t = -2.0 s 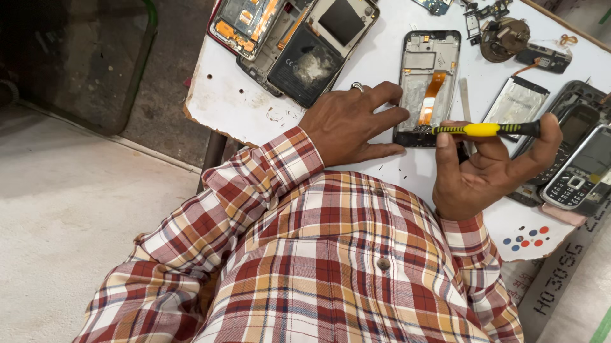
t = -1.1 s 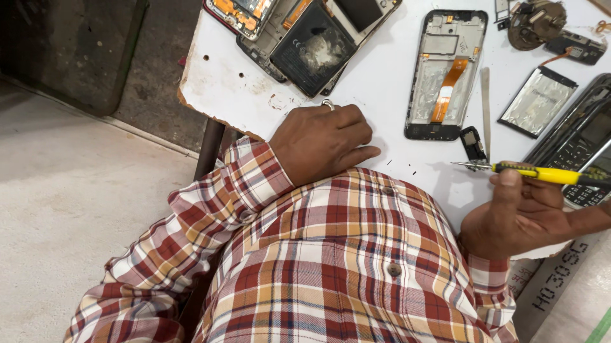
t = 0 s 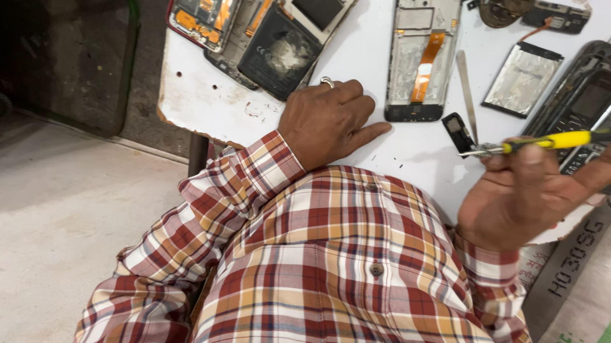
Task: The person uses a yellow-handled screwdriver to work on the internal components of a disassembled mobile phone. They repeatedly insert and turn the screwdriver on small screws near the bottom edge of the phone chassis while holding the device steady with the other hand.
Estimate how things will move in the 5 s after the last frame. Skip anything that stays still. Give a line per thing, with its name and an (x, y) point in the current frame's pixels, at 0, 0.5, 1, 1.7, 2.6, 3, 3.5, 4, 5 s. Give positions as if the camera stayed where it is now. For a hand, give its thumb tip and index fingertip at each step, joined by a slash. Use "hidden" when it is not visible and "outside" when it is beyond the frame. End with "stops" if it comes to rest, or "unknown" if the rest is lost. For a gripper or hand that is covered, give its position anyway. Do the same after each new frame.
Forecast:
yellow and black screwdriver: (563, 140) (551, 131) (530, 138) (534, 119) (493, 118) (486, 114) (484, 115) (473, 116) (466, 121)
left hand: (386, 128)/(353, 122) (386, 146)/(365, 131) (415, 165)/(413, 147) (388, 128)/(390, 110) (377, 131)/(382, 111) (378, 130)/(381, 108) stops
right hand: (529, 154)/(609, 138) (516, 150)/(589, 134) (489, 151)/(595, 145) (493, 135)/(601, 138) (458, 125)/(568, 122) (452, 122)/(554, 117) (451, 122)/(554, 117) (441, 123)/(540, 116) (427, 118)/(520, 108)

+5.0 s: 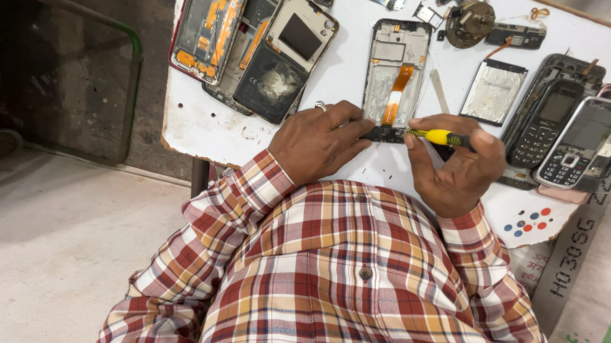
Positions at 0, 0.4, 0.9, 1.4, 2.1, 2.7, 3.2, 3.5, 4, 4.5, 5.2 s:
yellow and black screwdriver: (439, 137) (445, 130) (446, 127) (450, 126) (454, 126) (453, 130) (453, 126) (453, 131) (456, 125) stops
right hand: (408, 135)/(479, 126) (411, 131)/(490, 116) (415, 133)/(489, 113) (411, 130)/(499, 110) (416, 127)/(502, 114) (415, 129)/(498, 120) (415, 133)/(501, 111) (419, 137)/(500, 119) (414, 134)/(508, 112) (416, 132)/(506, 102) (416, 130)/(510, 98)

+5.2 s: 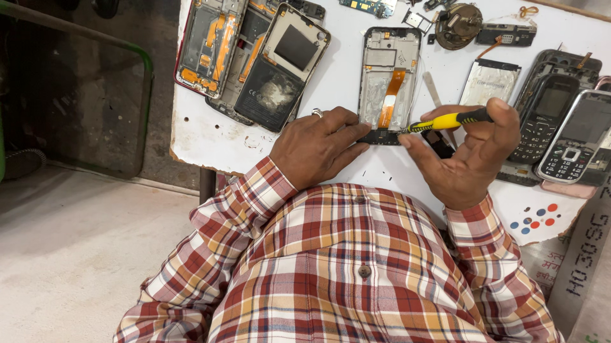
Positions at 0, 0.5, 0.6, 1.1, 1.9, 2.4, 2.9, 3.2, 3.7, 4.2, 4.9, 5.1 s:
yellow and black screwdriver: (446, 121) (477, 113) (473, 115) (467, 115) (458, 115) (474, 115) (478, 111) (478, 112) (449, 126) (457, 120) (447, 115) (445, 117)
left hand: (364, 149)/(366, 130) (365, 148)/(366, 130) (365, 148)/(366, 130) (365, 151)/(367, 129) (366, 150)/(366, 130) (377, 152)/(375, 132) (377, 150)/(374, 131) (382, 156)/(381, 131) (391, 155)/(373, 148) (373, 150)/(363, 131) stops
right hand: (409, 132)/(491, 97) (439, 130)/(532, 100) (437, 134)/(530, 102) (432, 128)/(521, 100) (427, 130)/(513, 100) (436, 132)/(527, 109) (437, 129)/(530, 105) (438, 136)/(532, 107) (418, 142)/(508, 111) (424, 132)/(511, 111) (418, 130)/(497, 102) (416, 130)/(495, 104)

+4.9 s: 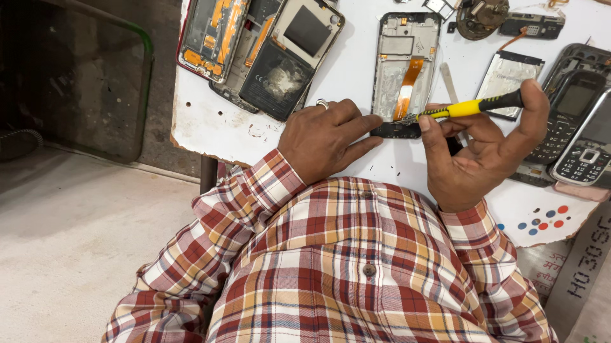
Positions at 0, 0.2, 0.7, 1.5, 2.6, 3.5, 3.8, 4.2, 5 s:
yellow and black screwdriver: (463, 109) (461, 110) (420, 133) (422, 135) (437, 128) (432, 129) stops
phone chassis with orange flex cable: (405, 75) (405, 76) (405, 77) (406, 74) (398, 77) (393, 79) stops
left hand: (378, 143)/(377, 123) (378, 144)/(376, 124) (379, 142)/(378, 123) (378, 141)/(380, 122) (374, 144)/(371, 127) (369, 146)/(366, 130) stops
right hand: (430, 123)/(520, 97) (428, 124)/(518, 99) (399, 131)/(444, 124) (388, 135)/(444, 134) (398, 134)/(481, 117) (393, 134)/(477, 124) (402, 132)/(477, 125) (399, 128)/(473, 119) (398, 129)/(473, 117)

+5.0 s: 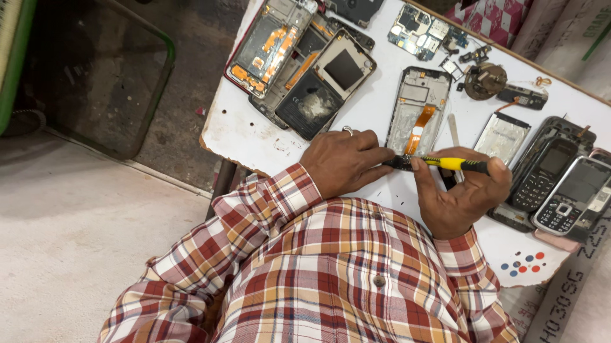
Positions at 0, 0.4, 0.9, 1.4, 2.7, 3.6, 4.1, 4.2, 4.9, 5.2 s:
yellow and black screwdriver: (451, 164) (449, 162) (453, 160) (452, 162) (471, 156) (466, 152) (457, 153) stops
right hand: (417, 159)/(492, 156) (412, 162)/(486, 158) (421, 159)/(497, 150) (419, 160)/(495, 152) (435, 157)/(515, 151) (432, 157)/(513, 146) (424, 158)/(503, 146) stops

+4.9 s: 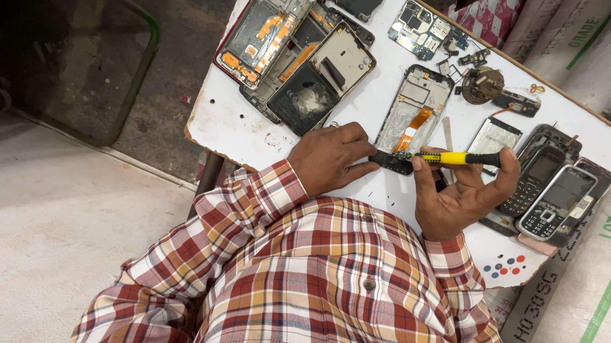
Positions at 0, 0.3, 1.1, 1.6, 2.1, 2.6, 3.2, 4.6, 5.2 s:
yellow and black screwdriver: (453, 158) (453, 158) (440, 156) (444, 158) (434, 160) (433, 168) (463, 156) (425, 165) (428, 166)
left hand: (374, 170)/(370, 156) (375, 170)/(370, 156) (385, 167)/(387, 151) (385, 168)/(386, 153) (383, 171)/(389, 151) (385, 172)/(390, 152) (385, 170)/(387, 152) (377, 169)/(379, 152) (375, 168)/(376, 152)
right hand: (420, 161)/(503, 156) (420, 161)/(504, 156) (421, 162)/(467, 148) (412, 158)/(473, 152) (411, 160)/(461, 155) (408, 162)/(459, 162) (429, 157)/(506, 149) (400, 162)/(455, 158) (399, 163)/(458, 159)

